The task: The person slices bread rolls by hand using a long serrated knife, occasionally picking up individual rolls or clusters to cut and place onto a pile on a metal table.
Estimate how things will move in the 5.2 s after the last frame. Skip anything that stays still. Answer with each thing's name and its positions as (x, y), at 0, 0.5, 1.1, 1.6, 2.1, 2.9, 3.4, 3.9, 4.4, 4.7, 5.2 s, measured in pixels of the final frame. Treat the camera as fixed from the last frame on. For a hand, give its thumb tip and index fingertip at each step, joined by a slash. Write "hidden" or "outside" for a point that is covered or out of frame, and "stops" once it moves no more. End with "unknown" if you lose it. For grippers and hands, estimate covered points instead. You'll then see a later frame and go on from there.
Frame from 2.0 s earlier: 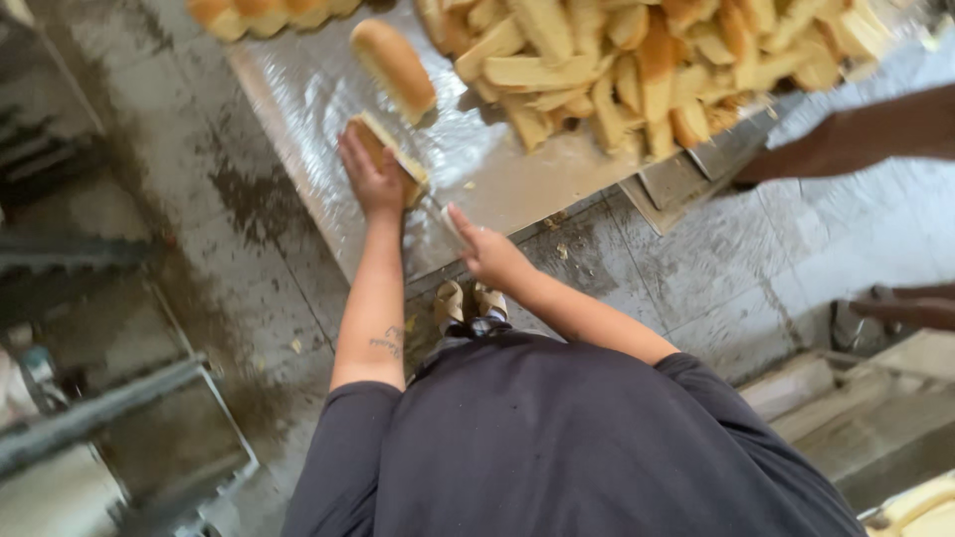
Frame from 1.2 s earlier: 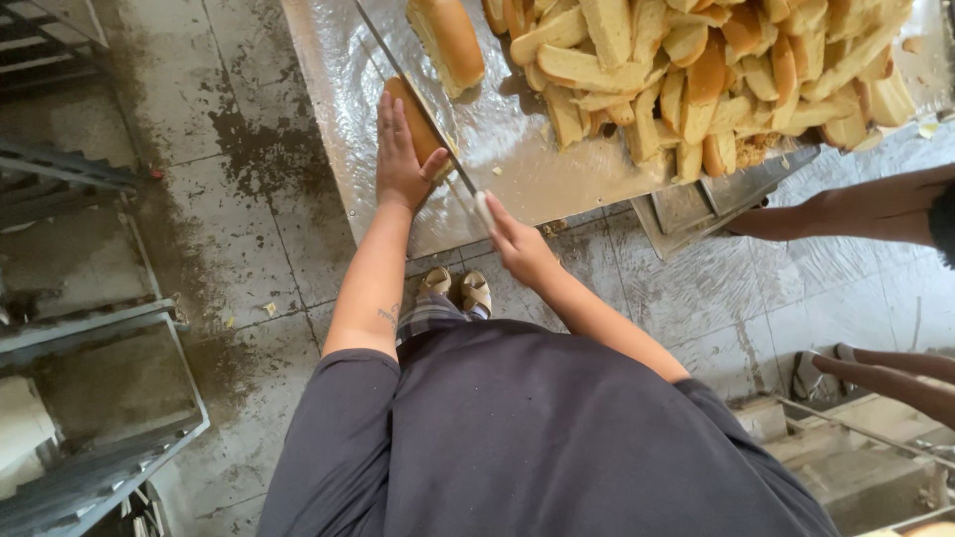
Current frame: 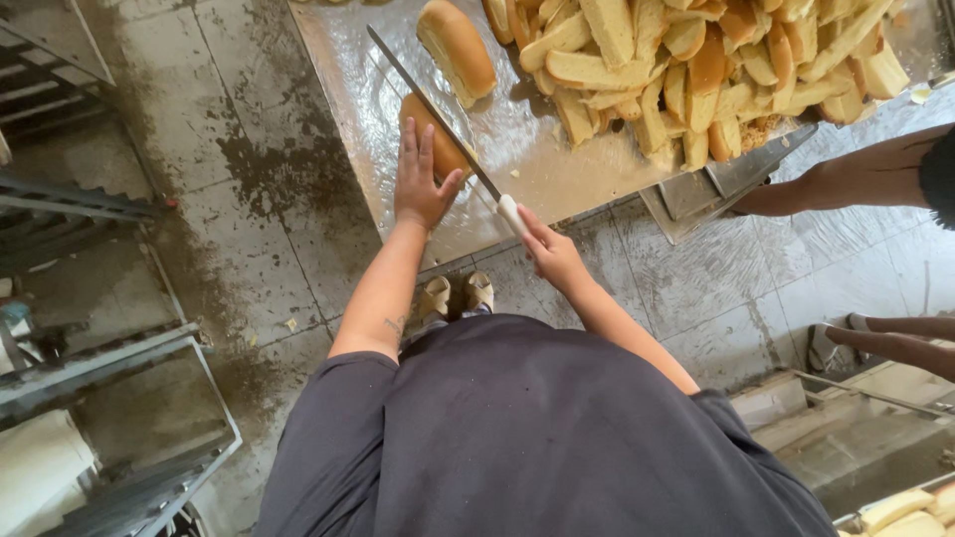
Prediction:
long serrated knife with white handle: (454, 139) (474, 155) (465, 145) (470, 146) (479, 152) (515, 194) (502, 188) (508, 191) (518, 178) (519, 167) (544, 167)
golden bread roll: (437, 140) (444, 144) (448, 141) (449, 138) (448, 136) (447, 142) (443, 137) (446, 137) (442, 142) (454, 185) (427, 169)
left hand: (464, 175)/(432, 129) (468, 172)/(435, 127) (461, 133)/(432, 118) (463, 124)/(436, 92) (461, 123)/(435, 90) (458, 129)/(430, 98) (445, 127)/(417, 96) (443, 130)/(415, 98) (432, 142)/(405, 108) (442, 182)/(453, 143) (436, 170)/(400, 171)
right hand: (531, 245)/(527, 214) (547, 254)/(542, 224) (531, 246)/(521, 212) (534, 252)/(527, 217) (542, 245)/(532, 216) (586, 271)/(576, 242) (583, 274)/(573, 246) (589, 279)/(580, 251) (596, 258)/(585, 230) (605, 262)/(601, 229) (602, 286)/(597, 254)

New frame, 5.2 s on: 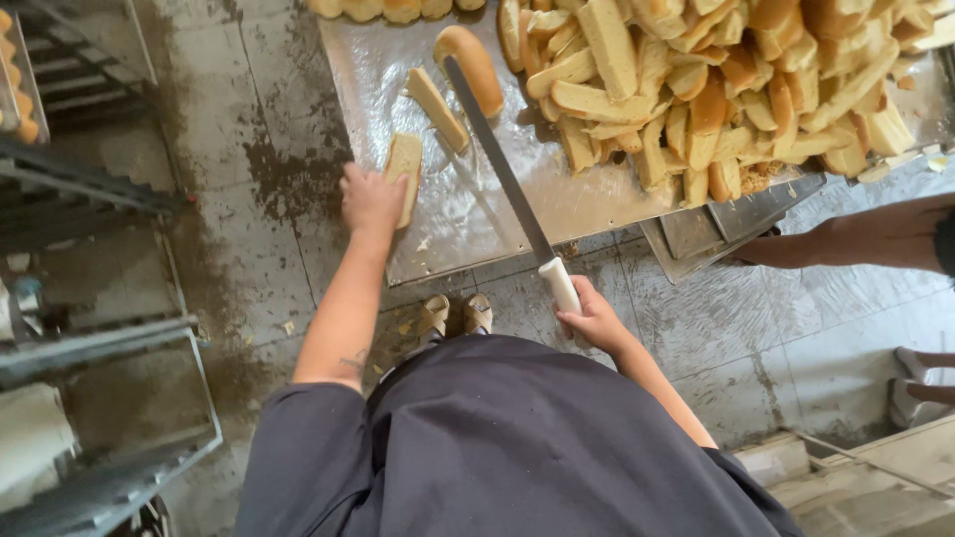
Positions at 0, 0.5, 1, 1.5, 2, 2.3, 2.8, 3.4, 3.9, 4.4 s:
long serrated knife with white handle: (512, 191) (450, 183) (432, 188) (430, 187) (416, 170) (455, 214) (460, 213) (494, 243) (530, 185) (478, 121)
golden bread roll: (401, 179) (397, 159) (395, 156) (397, 150) (394, 145) (402, 142) (409, 134) (416, 125) (400, 92) (404, 112)
long slice of bread: (437, 110) (437, 110) (437, 110) (437, 110) (437, 110) (437, 110) (437, 110) (437, 110) (429, 77) hidden
left hand: (409, 181)/(376, 177) (385, 142)/(364, 113) (377, 138)/(358, 109) (393, 127)/(365, 106) (396, 130)/(372, 100) (399, 127)/(374, 98) (406, 120)/(380, 91) (394, 120)/(374, 84) (462, 114)/(443, 67) (432, 134)/(424, 102)
right hand: (555, 313)/(555, 281) (529, 302)/(527, 255) (506, 295)/(499, 247) (500, 282)/(495, 245) (510, 285)/(501, 255) (530, 312)/(519, 279) (540, 316)/(529, 284) (565, 355)/(558, 322) (561, 337)/(569, 308) (524, 221)/(521, 193)

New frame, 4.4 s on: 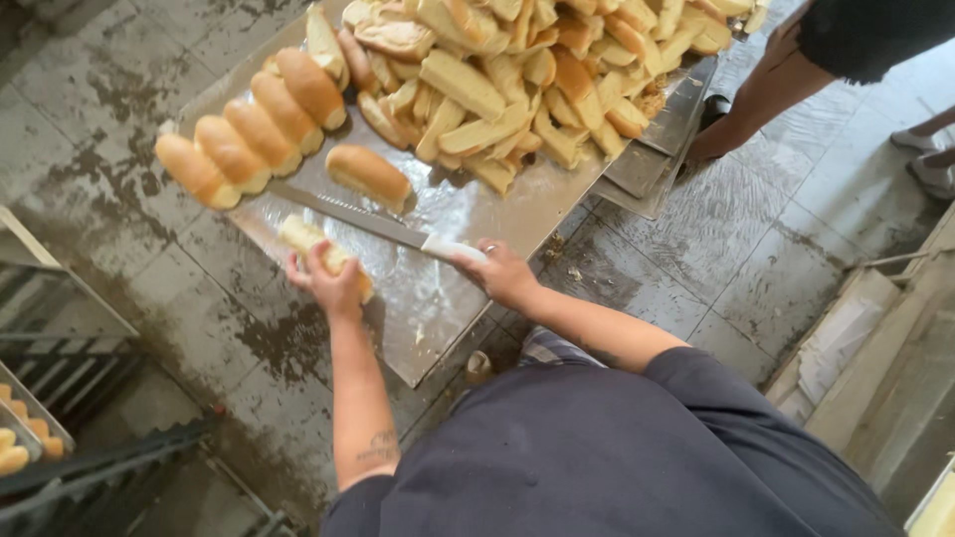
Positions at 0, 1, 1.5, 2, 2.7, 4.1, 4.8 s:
long serrated knife with white handle: (380, 227) (450, 222) (450, 222) (407, 231) (370, 286) (344, 276) (410, 292)
golden bread roll: (369, 176) (368, 203) (335, 256) (357, 297) (364, 254) (351, 247) (354, 249)
left hand: (355, 257)/(332, 239) (406, 191)/(369, 202) (366, 250)/(314, 268) (345, 302)/(353, 280) (335, 247)/(310, 235) (331, 241)/(298, 238) (341, 242)/(301, 239)

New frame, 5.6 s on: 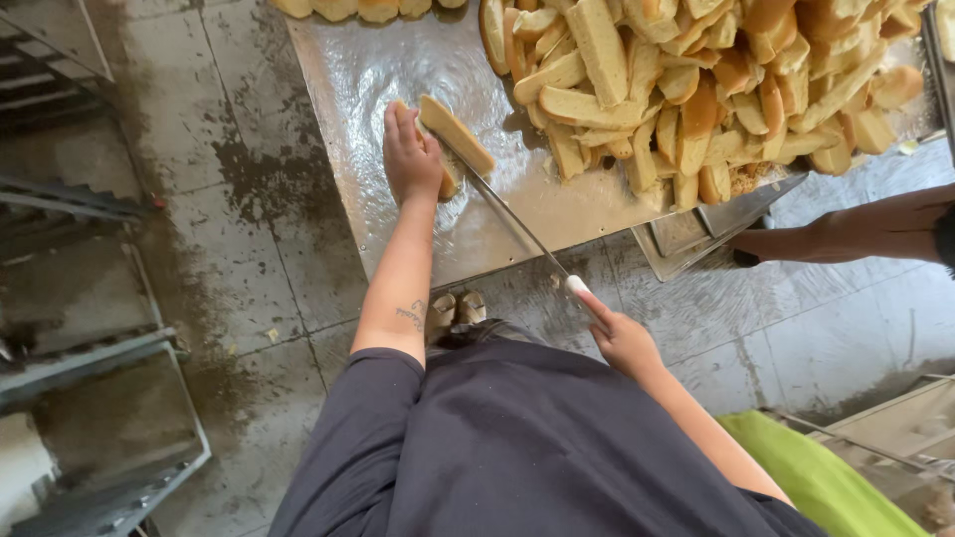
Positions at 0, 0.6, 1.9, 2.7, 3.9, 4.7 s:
long serrated knife with white handle: (533, 239) (584, 115) (566, 133) (461, 176) (427, 185) (427, 192)
golden bread roll: (428, 154) (414, 192) (407, 186) (416, 159) (414, 160) (407, 155)
left hand: (426, 138)/(415, 113) (429, 178)/(444, 142) (385, 197)/(428, 179) (411, 142)/(371, 111) (418, 125)/(370, 113) (411, 133)/(361, 115)
right hand: (587, 326)/(579, 286) (591, 275)/(610, 230) (572, 273)/(566, 242) (515, 296)/(519, 241) (501, 294)/(496, 246) (509, 279)/(488, 239)

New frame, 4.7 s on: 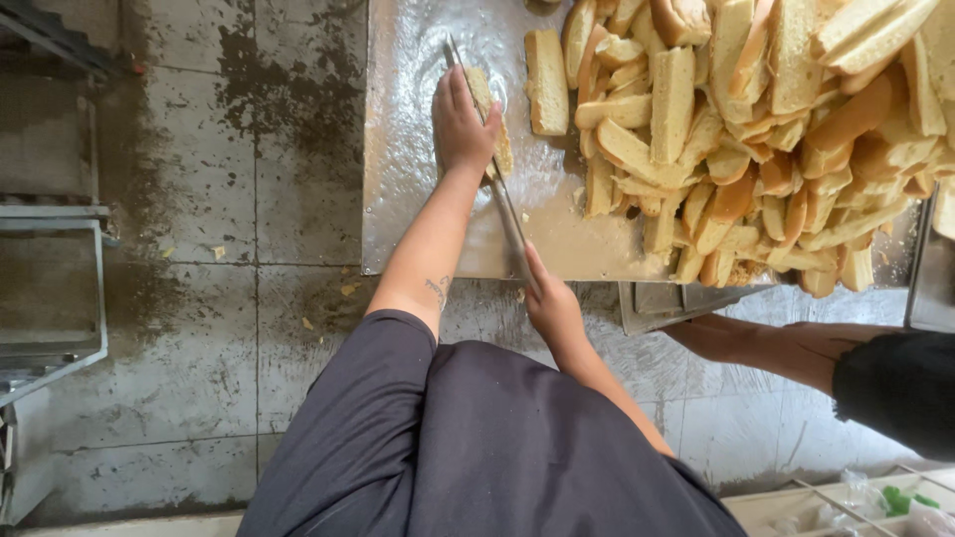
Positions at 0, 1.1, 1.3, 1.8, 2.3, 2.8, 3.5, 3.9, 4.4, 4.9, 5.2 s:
long serrated knife with white handle: (495, 172) (477, 155) (462, 142) (496, 109) (482, 91) stops
golden bread roll: (482, 122) (462, 127) (451, 142) (401, 197) (421, 213) (478, 205) (476, 199) (447, 175) (511, 224) (841, 380) outside
long slice of bread: (546, 82) (546, 82) (546, 82) (546, 82) (524, 73) (497, 127) (506, 188) (525, 195) hidden hidden hidden
left hand: (495, 102)/(455, 62) (449, 110)/(423, 71) (433, 129)/(384, 95) (355, 170)/(372, 162) (383, 192)/(398, 185) (485, 170)/(476, 148) (482, 149)/(497, 152) (470, 124)/(484, 137) (532, 189)/(536, 165) (488, 155)/(484, 139) (475, 215)/(474, 192)
right hand: (528, 286)/(528, 241) (531, 271)/(539, 224) (542, 252)/(547, 226) (525, 202)/(555, 180) (545, 123)/(537, 95) (509, 198)/(519, 175) (522, 221)/(522, 192) (550, 231)/(552, 201) (504, 248)/(565, 195) (844, 395)/(855, 383) outside

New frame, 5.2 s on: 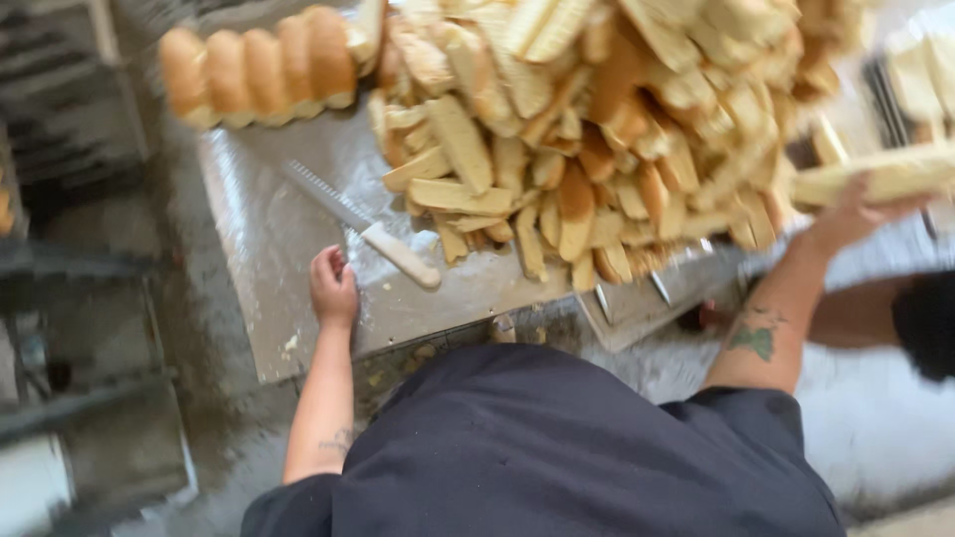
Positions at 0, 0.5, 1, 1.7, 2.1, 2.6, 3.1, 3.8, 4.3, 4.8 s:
long serrated knife with white handle: (360, 225) (360, 225) (360, 225) (313, 239) (333, 244) (402, 220) (329, 320) (318, 321) (422, 311) (363, 317)
golden bread roll: (877, 176) (800, 116) (795, 140) hidden hidden hidden hidden hidden hidden hidden
row of five joined bread rolls: (260, 72) (260, 72) (260, 72) (260, 72) (241, 93) (186, 189) (256, 289) (283, 280) (286, 289) (273, 291)
left hand: (346, 268)/(334, 250) (332, 297)/(316, 284) (336, 287)/(320, 278) (212, 154)/(153, 141) (208, 113)/(169, 108) (198, 249)/(190, 237) (282, 339)/(210, 317) (319, 323)/(250, 304) (305, 303)/(265, 286) (303, 310)/(262, 286)
right hand: (880, 172)/outside (777, 107)/(852, 104) (813, 139)/(870, 113) (355, 313)/(364, 275) (383, 330)/(395, 304) (401, 349)/(415, 314) (409, 408)/(391, 361) (396, 398)/(373, 365) (501, 417)/(483, 381) (439, 406)/(417, 370)

